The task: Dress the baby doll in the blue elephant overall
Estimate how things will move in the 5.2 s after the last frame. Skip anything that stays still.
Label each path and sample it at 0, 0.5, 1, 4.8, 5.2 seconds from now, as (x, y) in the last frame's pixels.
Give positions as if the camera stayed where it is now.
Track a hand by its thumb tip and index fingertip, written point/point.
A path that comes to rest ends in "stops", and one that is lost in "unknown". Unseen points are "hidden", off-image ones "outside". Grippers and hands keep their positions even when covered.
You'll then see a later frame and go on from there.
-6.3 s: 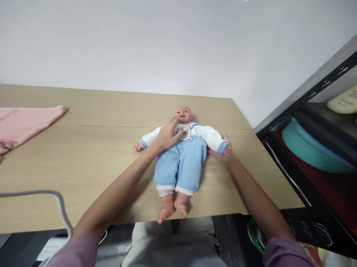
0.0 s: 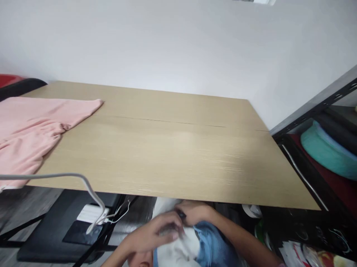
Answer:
baby doll in white clothes: (181, 248) (184, 241) (188, 249) outside (192, 248)
left hand: (181, 242)/(185, 234) (180, 228)/(177, 224) (172, 238)/(169, 237) unknown
right hand: (179, 226)/(178, 219) (179, 206)/(178, 207) (208, 205)/(210, 210) (215, 224)/(198, 221) unknown

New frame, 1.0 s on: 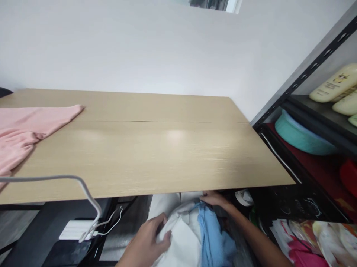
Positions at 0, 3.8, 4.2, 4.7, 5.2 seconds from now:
baby doll in white clothes: (184, 241) (183, 248) (183, 230) (183, 211) (178, 166)
blue elephant overall: (213, 237) hidden hidden hidden (208, 202)
right hand: (202, 198)/(205, 201) (203, 204)/(188, 207) unknown

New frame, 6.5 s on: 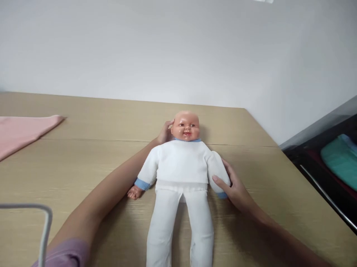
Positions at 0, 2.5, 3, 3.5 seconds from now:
baby doll in white clothes: (182, 180) (184, 170) stops

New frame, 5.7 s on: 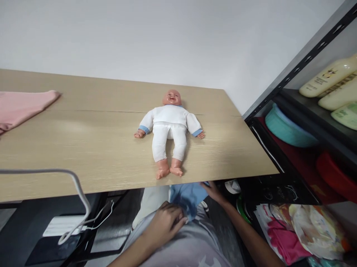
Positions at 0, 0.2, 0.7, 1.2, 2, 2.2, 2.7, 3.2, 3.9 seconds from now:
blue elephant overall: hidden (185, 203) (180, 144) (173, 109) (162, 114) (160, 114) (171, 116) (173, 119) (170, 120)
left hand: (185, 219)/(181, 222) (171, 218)/(174, 212) (168, 147)/(181, 116) (163, 71)/(161, 74) (160, 71)/(155, 88) (160, 74)/(162, 84) (165, 123)/(169, 109) (160, 94)/(155, 96) (161, 107)/(165, 106)

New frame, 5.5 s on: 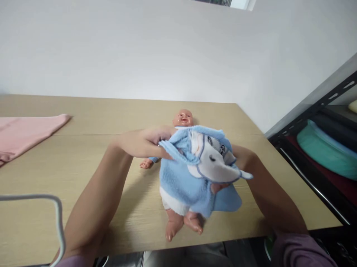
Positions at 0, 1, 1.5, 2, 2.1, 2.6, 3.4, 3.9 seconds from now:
blue elephant overall: (198, 171) (204, 159) (216, 182) (183, 223) (181, 222) (178, 226) (178, 224) (181, 203)
left hand: (182, 168)/(176, 161) (186, 194)/(175, 178) (202, 192)/(200, 160) (169, 215)/(165, 202) (168, 217)/(166, 213) (167, 226)/(170, 220) (164, 223)/(158, 202) (161, 199)/(167, 188)

